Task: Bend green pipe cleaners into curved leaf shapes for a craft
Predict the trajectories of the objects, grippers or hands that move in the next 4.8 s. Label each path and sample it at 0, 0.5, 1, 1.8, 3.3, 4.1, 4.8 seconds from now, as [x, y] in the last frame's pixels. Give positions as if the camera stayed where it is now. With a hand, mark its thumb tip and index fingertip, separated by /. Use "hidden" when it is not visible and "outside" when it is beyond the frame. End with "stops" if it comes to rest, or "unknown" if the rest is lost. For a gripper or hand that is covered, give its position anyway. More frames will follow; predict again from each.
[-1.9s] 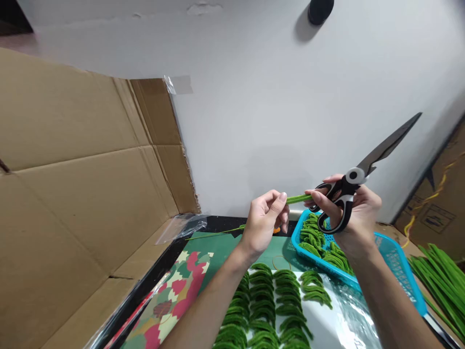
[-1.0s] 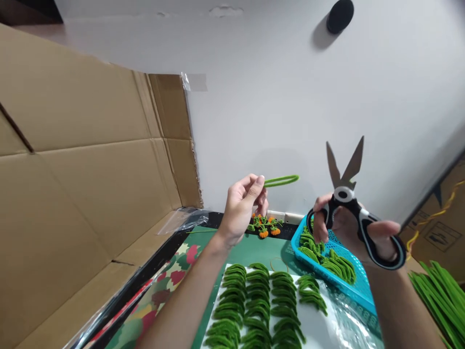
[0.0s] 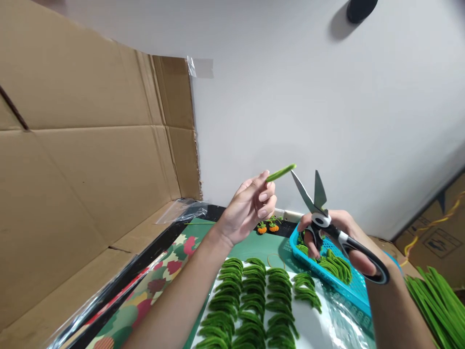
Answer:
black and white scissors: [321, 220] [321, 220] [314, 217] [307, 224] [307, 226] [308, 223] [308, 217]
green pipe cleaner: [280, 174] [285, 178] [290, 195] [278, 194] [275, 193] [278, 193] [279, 190]
left hand: [276, 175]/[266, 192] [276, 172]/[267, 194] [282, 184]/[269, 199] [272, 175]/[263, 188] [267, 175]/[261, 184] [270, 176]/[263, 185] [271, 174]/[264, 184]
right hand: [381, 282]/[301, 229] [384, 283]/[300, 230] [372, 277]/[294, 227] [321, 270]/[286, 216] [314, 267]/[284, 217] [319, 263]/[285, 215] [319, 257]/[287, 211]

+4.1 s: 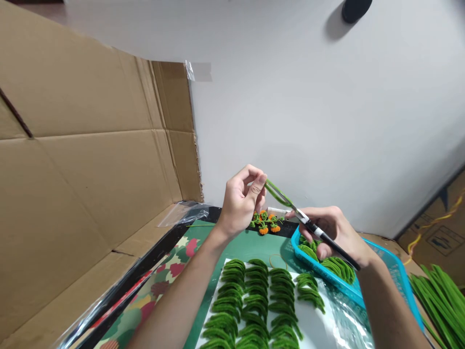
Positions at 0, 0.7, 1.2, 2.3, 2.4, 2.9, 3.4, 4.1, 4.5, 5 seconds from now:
black and white scissors: [308, 223] [308, 217] [310, 214] [310, 219] [310, 219] [315, 218] [310, 218] [301, 216] [295, 211] [300, 206]
green pipe cleaner: [278, 194] [278, 191] [281, 187] [280, 188] [280, 188] [283, 190] [282, 189] [277, 189] [276, 187] [262, 181]
left hand: [270, 176]/[263, 186] [271, 175]/[264, 185] [278, 176]/[273, 185] [291, 184]/[292, 196] [291, 185]/[292, 195] [297, 189]/[297, 198] [294, 186]/[291, 202] [293, 190]/[285, 200] [292, 190]/[282, 198] [276, 180]/[269, 188]
right hand: [320, 263]/[285, 215] [319, 256]/[287, 211] [309, 246]/[291, 210] [319, 256]/[290, 216] [317, 255]/[289, 215] [321, 253]/[293, 215] [314, 253]/[289, 213] [301, 237]/[285, 217] [303, 233]/[287, 218] [317, 220]/[300, 206]

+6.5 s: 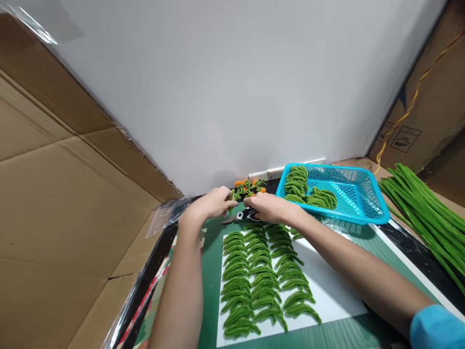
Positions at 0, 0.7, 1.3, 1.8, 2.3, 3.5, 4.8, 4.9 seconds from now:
green pipe cleaner: [231, 198] [237, 192] [242, 187] [267, 147] [254, 160] [254, 158] [249, 153] [250, 153]
left hand: [237, 204]/[228, 209] [243, 209]/[239, 212] [248, 195]/[247, 201] [249, 197]/[240, 201] [259, 166]/[263, 157] [259, 170]/[256, 147] [247, 160]/[251, 143] [247, 159]/[251, 145]
right hand: [257, 213]/[249, 208] [254, 218]/[250, 215] [251, 188]/[238, 188] [269, 149]/[264, 143] [258, 159]/[250, 157] [258, 160]/[242, 159] [251, 165]/[249, 162] [251, 165]/[250, 163]

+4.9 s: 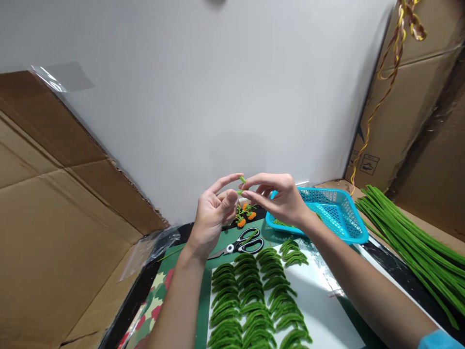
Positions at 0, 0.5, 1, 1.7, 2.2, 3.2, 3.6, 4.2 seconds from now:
green pipe cleaner: [242, 185] [242, 188] [241, 189] [236, 195] [224, 204] [227, 201] [229, 199] [234, 199]
left hand: [239, 191]/[243, 176] [240, 188]/[242, 185] [240, 187]/[240, 188] [238, 191]/[231, 200] [229, 196]/[223, 205] [232, 192]/[225, 200] [230, 191]/[224, 202] [237, 194]/[230, 206]
right hand: [243, 196]/[243, 194] [244, 195]/[245, 198] [246, 194]/[244, 196] [243, 197]/[235, 201] [228, 210]/[227, 213] [233, 205]/[234, 209] [236, 205]/[236, 209] [242, 202]/[239, 208]

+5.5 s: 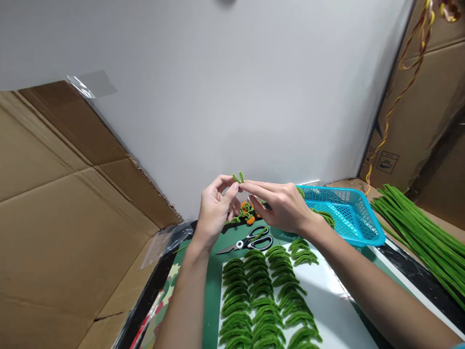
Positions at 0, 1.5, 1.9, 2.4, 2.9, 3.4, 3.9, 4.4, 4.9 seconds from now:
green pipe cleaner: [238, 178] [253, 188] [252, 184] [251, 183] [250, 183] [247, 187] [251, 187] [249, 194] [251, 192]
left hand: [243, 183]/[238, 186] [253, 188]/[246, 181] [253, 187]/[242, 175] [252, 186]/[247, 181] [250, 184]/[243, 176] [251, 191]/[244, 185] [250, 190]/[242, 180] [248, 196]/[244, 185] [252, 193]/[245, 180]
right hand: [254, 198]/[238, 187] [257, 190]/[252, 189] [254, 186]/[255, 187] [256, 183]/[255, 187] [256, 187]/[253, 187] [255, 192]/[252, 194] [257, 193]/[253, 194] [261, 197]/[249, 195] [259, 194]/[255, 196]

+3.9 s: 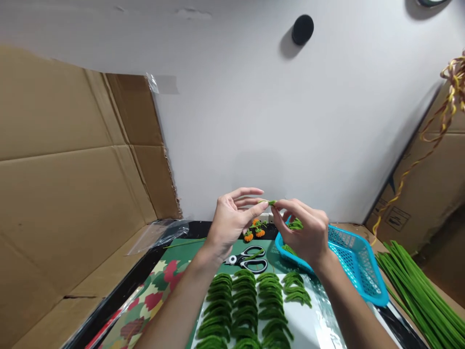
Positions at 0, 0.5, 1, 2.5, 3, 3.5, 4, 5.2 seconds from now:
left hand: [271, 206]/[263, 194] [269, 211]/[266, 199] [274, 209]/[268, 196] [278, 205]/[275, 213] [275, 210]/[271, 213] [271, 207]/[267, 206] [275, 199]/[269, 217] [278, 206]/[272, 212]

